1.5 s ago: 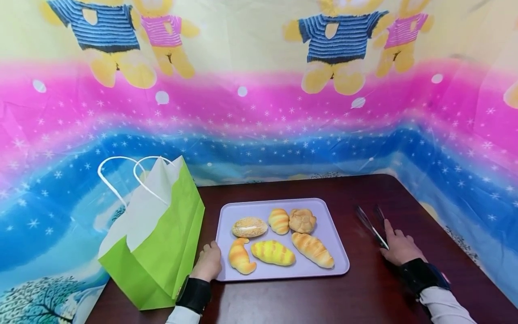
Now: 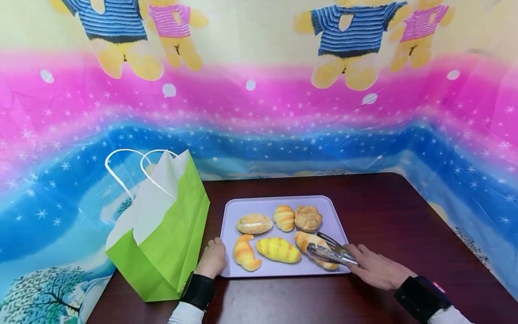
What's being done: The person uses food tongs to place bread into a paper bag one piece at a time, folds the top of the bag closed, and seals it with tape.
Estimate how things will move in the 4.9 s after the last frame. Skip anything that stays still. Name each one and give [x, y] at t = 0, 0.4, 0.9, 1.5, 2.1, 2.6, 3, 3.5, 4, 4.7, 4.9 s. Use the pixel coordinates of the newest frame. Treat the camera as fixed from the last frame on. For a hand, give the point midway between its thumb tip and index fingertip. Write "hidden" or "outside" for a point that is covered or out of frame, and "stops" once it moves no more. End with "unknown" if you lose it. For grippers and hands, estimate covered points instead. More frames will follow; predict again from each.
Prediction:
metal food tongs: [335, 252] [331, 258] [333, 233] [305, 205] [297, 195] [284, 191] [282, 188] [281, 188] [275, 187] [250, 181] [241, 180]
long golden striped bread: [316, 250] [315, 251] [316, 224] [287, 196] [279, 188] [267, 185] [263, 182] [262, 182] [256, 181] [230, 176] [222, 175]
left hand: [218, 253] [218, 253] [219, 253] [218, 253] [218, 255] [216, 256] [210, 283] [149, 283] [119, 239] [124, 239] [124, 240]
right hand: [345, 259] [341, 263] [342, 239] [317, 208] [309, 198] [297, 194] [294, 191] [292, 190] [285, 189] [263, 182] [255, 180]

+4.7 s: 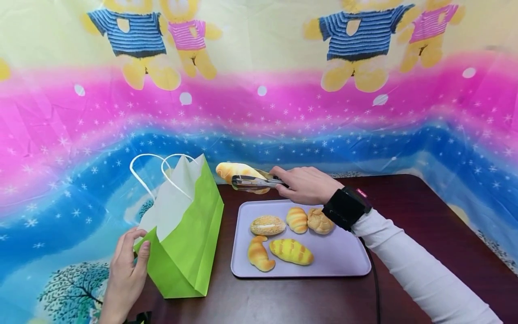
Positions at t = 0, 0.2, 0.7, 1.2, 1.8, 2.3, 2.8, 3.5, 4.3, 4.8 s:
metal food tongs: [261, 182] [252, 180] [221, 176] [184, 184] [172, 202] [184, 196] [210, 184] [273, 180] [295, 200] [302, 219]
long golden striped bread: [242, 177] [234, 176] [202, 173] [163, 181] [165, 219] hidden hidden hidden hidden hidden
right hand: [274, 183] [266, 181] [238, 175] [203, 184] [192, 201] [201, 195] [227, 185] [287, 184] [307, 206] [314, 223]

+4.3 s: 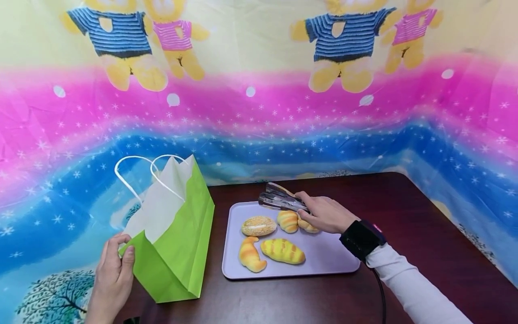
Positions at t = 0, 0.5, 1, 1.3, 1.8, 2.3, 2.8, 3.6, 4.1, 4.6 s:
metal food tongs: [285, 200] [292, 219] [300, 243] [301, 246] [301, 250] [301, 250] [302, 249] [301, 236] [296, 224] [283, 210]
yellow striped bread: [283, 251] [283, 251] [283, 251] [283, 251] [283, 251] [281, 249] [281, 250] [279, 234] [272, 222] [258, 210]
right hand: [296, 206] [304, 223] [309, 243] [310, 248] [308, 251] [309, 251] [310, 252] [311, 238] [305, 227] [293, 213]

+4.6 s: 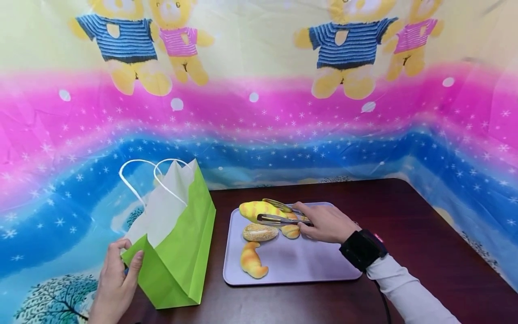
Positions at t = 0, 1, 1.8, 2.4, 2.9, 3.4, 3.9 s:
metal food tongs: [286, 214] [234, 194] [205, 191] [196, 192] [191, 190] [185, 193] [179, 200]
yellow striped bread: [263, 213] [208, 194] [177, 194] [170, 197] [167, 196] [164, 200] [162, 209]
right hand: [295, 218] [247, 194] [219, 190] [211, 189] [207, 185] [200, 184] [196, 190]

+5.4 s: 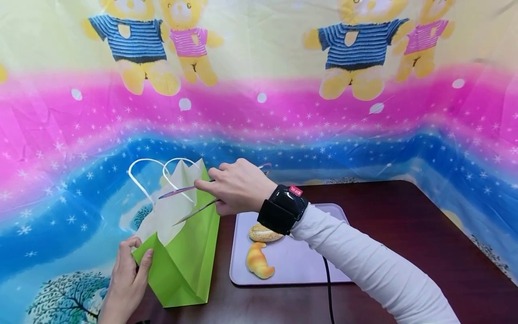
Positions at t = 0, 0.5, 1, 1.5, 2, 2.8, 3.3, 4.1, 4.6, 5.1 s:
metal food tongs: [193, 200] [222, 188] [279, 211] [289, 244] [283, 259] [278, 263] [274, 266] [275, 263] [274, 254] [276, 235]
curved croissant: [257, 261] [257, 261] [257, 261] [257, 261] [257, 261] [257, 261] [257, 260] [259, 258] [257, 249] [259, 229]
right hand: [211, 189] [233, 182] [285, 212] [296, 246] [290, 261] [287, 267] [282, 273] [285, 271] [285, 261] [288, 241]

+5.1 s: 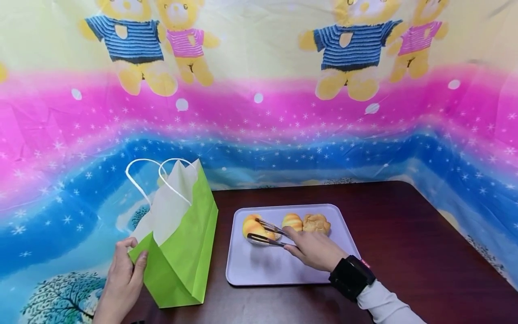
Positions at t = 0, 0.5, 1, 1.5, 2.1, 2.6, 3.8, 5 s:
metal food tongs: [272, 235] [270, 217] [260, 205] [239, 196] [229, 194] [218, 193] [194, 194] [181, 210]
curved croissant: [254, 229] [250, 209] [240, 198] [217, 190] [207, 188] [196, 186] [168, 189] [160, 209]
right hand: [284, 241] [283, 222] [273, 210] [255, 202] [244, 200] [236, 199] [212, 198] [199, 211]

